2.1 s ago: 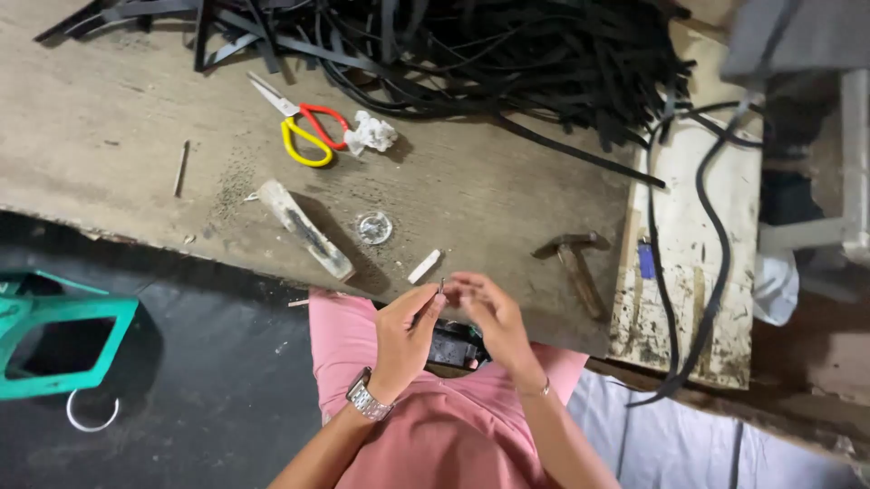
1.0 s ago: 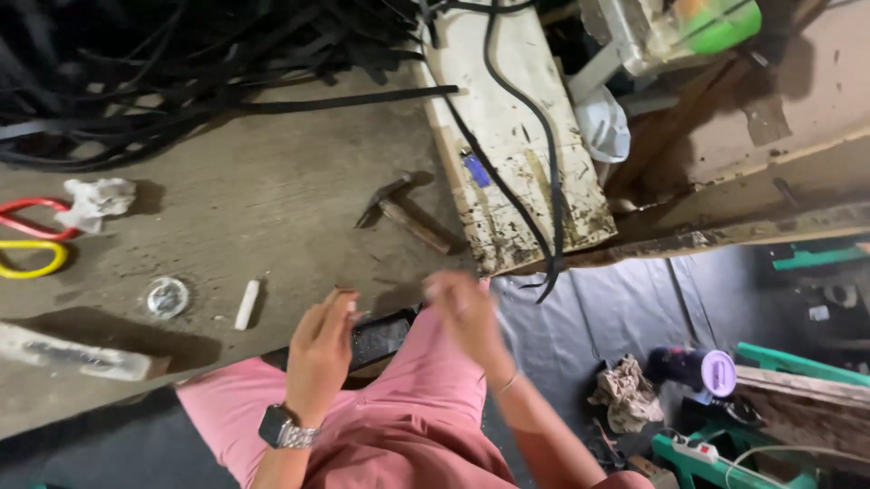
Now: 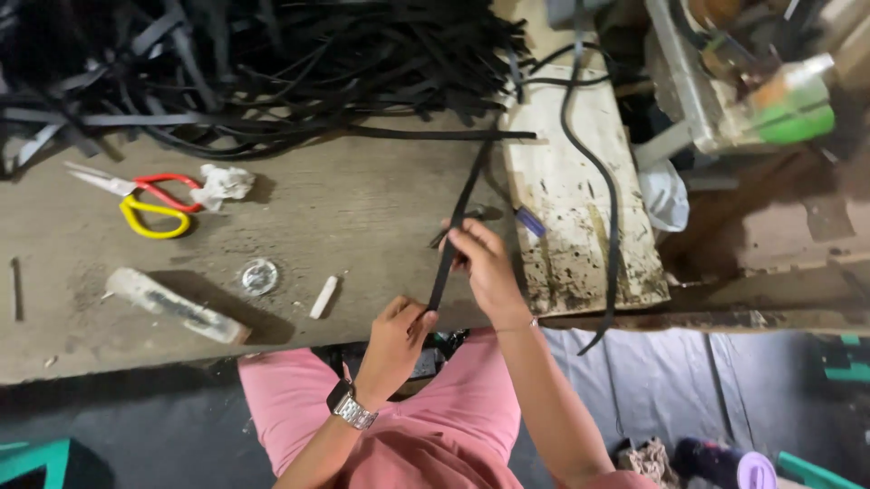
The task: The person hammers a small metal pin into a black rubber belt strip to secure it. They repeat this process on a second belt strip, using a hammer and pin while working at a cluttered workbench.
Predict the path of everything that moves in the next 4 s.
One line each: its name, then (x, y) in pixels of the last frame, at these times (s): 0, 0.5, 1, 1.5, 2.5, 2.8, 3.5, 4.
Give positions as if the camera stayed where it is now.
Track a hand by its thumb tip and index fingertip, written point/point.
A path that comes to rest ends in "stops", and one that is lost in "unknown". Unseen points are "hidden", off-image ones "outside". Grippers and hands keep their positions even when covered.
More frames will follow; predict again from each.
small metal pin with white wrapped head: hidden hidden hidden (358, 299) (353, 281) (363, 275) (365, 275) (376, 283)
black rubber belt strip: (476, 170) (344, 190) (335, 192) (339, 183) (347, 168) stops
left hand: (433, 311)/(430, 322) (378, 312)/(376, 344) (387, 299)/(381, 318) (361, 302)/(363, 294) (356, 279)/(360, 267) (363, 278)/(365, 265) (366, 279)/(368, 267) (379, 291)/(377, 284)
right hand: (452, 232)/(443, 228) (369, 211)/(380, 174) (390, 302)/(366, 283) (374, 321)/(369, 282) (371, 320)/(372, 269) stops

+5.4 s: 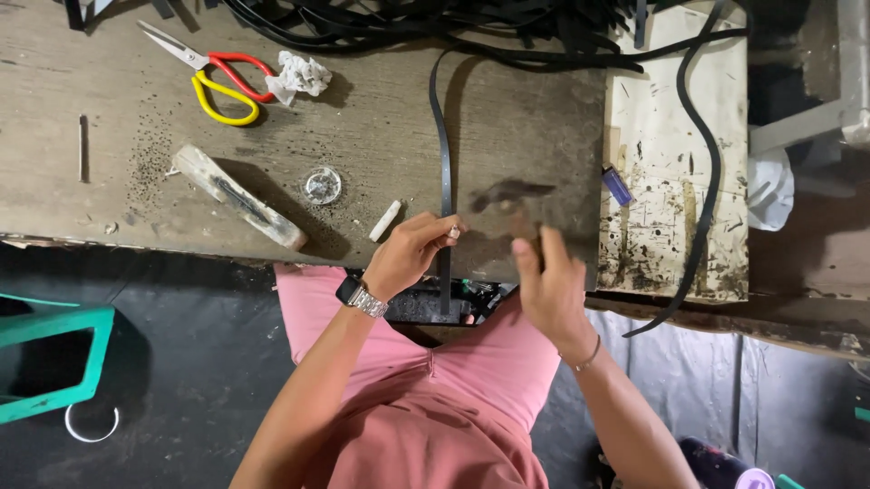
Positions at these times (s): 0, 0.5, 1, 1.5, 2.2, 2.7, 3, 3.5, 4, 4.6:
small metal pin with white wrapped head: (453, 234) (452, 232) (432, 213) (440, 215) (450, 228) (452, 229) (452, 230) (450, 226) (437, 207) (445, 217)
hammer with wooden handle: (519, 224) (544, 193) (544, 193) (544, 193) (542, 192) (535, 236) (528, 206) (535, 195) stops
left hand: (450, 235)/(460, 231) (452, 237)/(458, 226) (436, 216)/(438, 201) (444, 222)/(446, 207) (448, 231)/(456, 218) (450, 232)/(460, 223) (448, 232)/(459, 226) (446, 230)/(453, 219) (445, 213)/(445, 198) (443, 222)/(451, 211)
right hand: (514, 247)/(528, 231) (457, 244)/(453, 203) (440, 257)/(445, 217) (438, 258)/(447, 216) (540, 212)/(548, 209) (535, 270)/(532, 261) (524, 230)/(535, 217) (442, 247)/(447, 217) (440, 255)/(446, 217) (449, 251)/(454, 221)

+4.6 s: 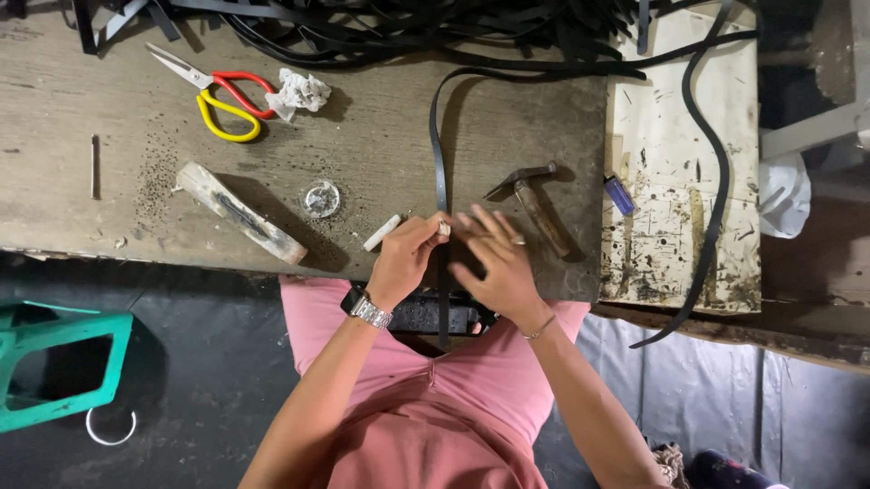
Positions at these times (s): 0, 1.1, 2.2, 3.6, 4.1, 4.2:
hammer with wooden handle: (534, 205) (513, 247) (527, 194) (537, 202) (539, 210) (522, 237)
right hand: (448, 263)/(452, 233) (517, 278)/(526, 282) (514, 219)/(520, 198) (440, 269)/(450, 230) (530, 226)/(541, 221) (517, 264)/(526, 268)

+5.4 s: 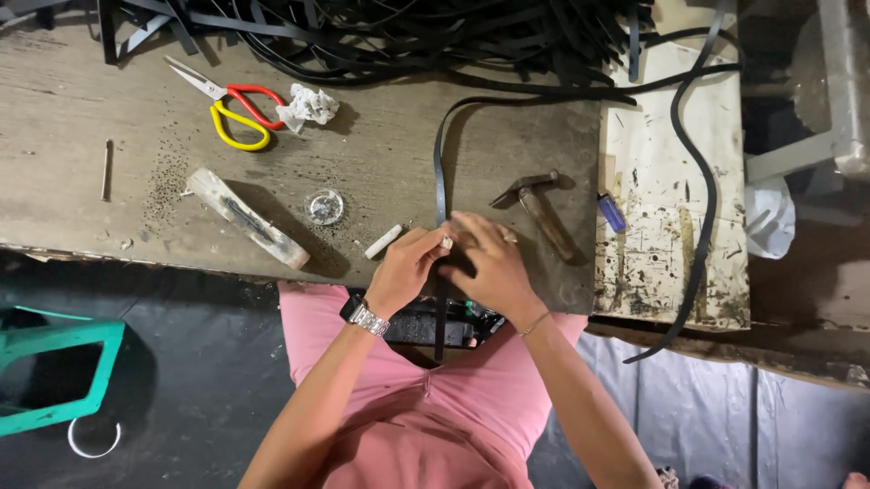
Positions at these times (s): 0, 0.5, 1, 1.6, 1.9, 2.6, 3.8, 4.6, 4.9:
small metal pin with white wrapped head: (446, 243) (431, 227) (434, 228) (435, 229) (435, 229) (445, 242) (449, 246) (426, 224) (426, 224)
hammer with wooden handle: (538, 212) (538, 212) (538, 212) (538, 212) (538, 212) (538, 212) (518, 237) (534, 207) (534, 207)
left hand: (444, 248)/(450, 239) (433, 229)/(440, 217) (435, 234)/(442, 222) (436, 235)/(444, 225) (436, 234)/(443, 224) (441, 246)/(450, 239) (450, 249)/(454, 250) (427, 227)/(435, 226) (429, 226)/(433, 219)
right hand: (436, 268)/(447, 236) (431, 288)/(444, 239) (431, 288)/(444, 238) (431, 288)/(444, 238) (430, 286)/(444, 238) (510, 232)/(532, 226) (523, 266)/(534, 278) (439, 270)/(444, 226) (437, 276)/(444, 231)

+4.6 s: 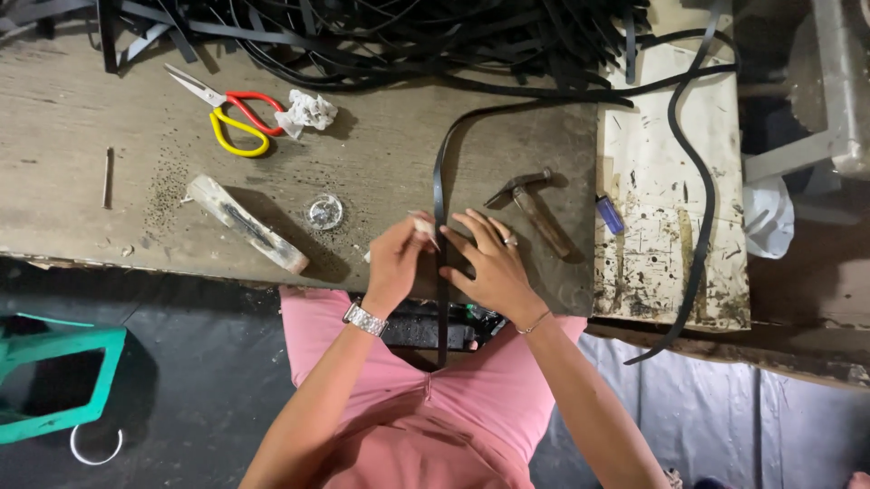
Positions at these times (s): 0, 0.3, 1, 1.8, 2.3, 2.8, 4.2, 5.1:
small metal pin with white wrapped head: (424, 227) (425, 227) (434, 229) (431, 229) (431, 229) (442, 239) (447, 240) (428, 223)
left hand: (426, 230)/(434, 229) (428, 228)/(431, 221) (434, 235)/(441, 225) (432, 232)/(440, 223) (434, 232)/(440, 224) (438, 244)/(448, 231) (443, 246)/(451, 236) (428, 226)/(428, 211)
right hand: (438, 272)/(442, 228) (436, 279)/(443, 234) (435, 278)/(442, 234) (435, 280)/(442, 235) (435, 280)/(442, 235) (471, 249)/(481, 221) (523, 238)/(543, 227) (435, 283)/(443, 234)

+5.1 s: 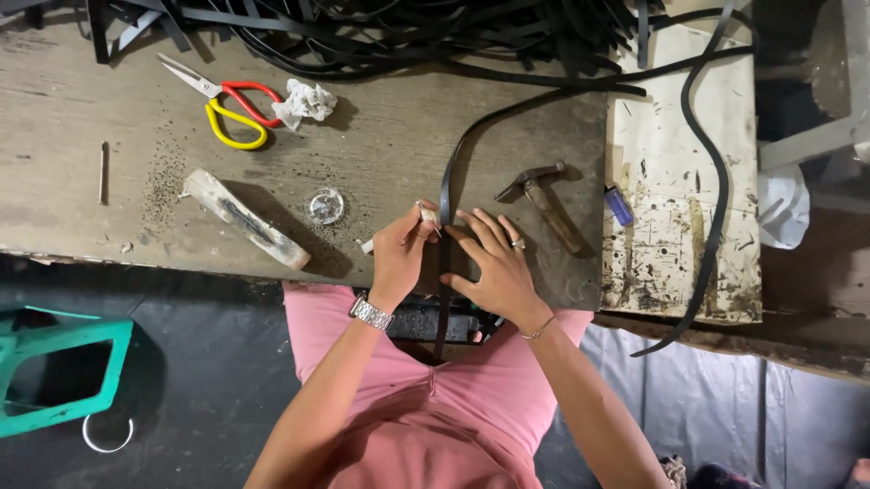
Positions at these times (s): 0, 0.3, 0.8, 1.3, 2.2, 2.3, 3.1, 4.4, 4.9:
small metal pin with white wrapped head: (430, 217) (436, 220) (443, 227) (449, 230) (453, 236) (452, 236) (433, 218) (448, 232) (448, 236)
hammer with wooden handle: (544, 205) (544, 205) (544, 205) (551, 199) (510, 239) (526, 228) (541, 204) (541, 197) (532, 245)
left hand: (430, 220)/(430, 205) (441, 226)/(445, 212) (441, 234)/(444, 217) (441, 237)/(452, 224) (447, 239)/(456, 234) (449, 239)/(455, 233) (428, 224)/(435, 221) (440, 237)/(453, 231) (442, 238)/(452, 237)
right hand: (438, 279)/(445, 228) (436, 278)/(445, 228) (437, 275)/(451, 226) (538, 223)/(554, 221) (511, 269)/(529, 284) (517, 251)/(534, 261) (437, 274)/(449, 232) (531, 218)/(546, 215) (534, 274)/(529, 271)

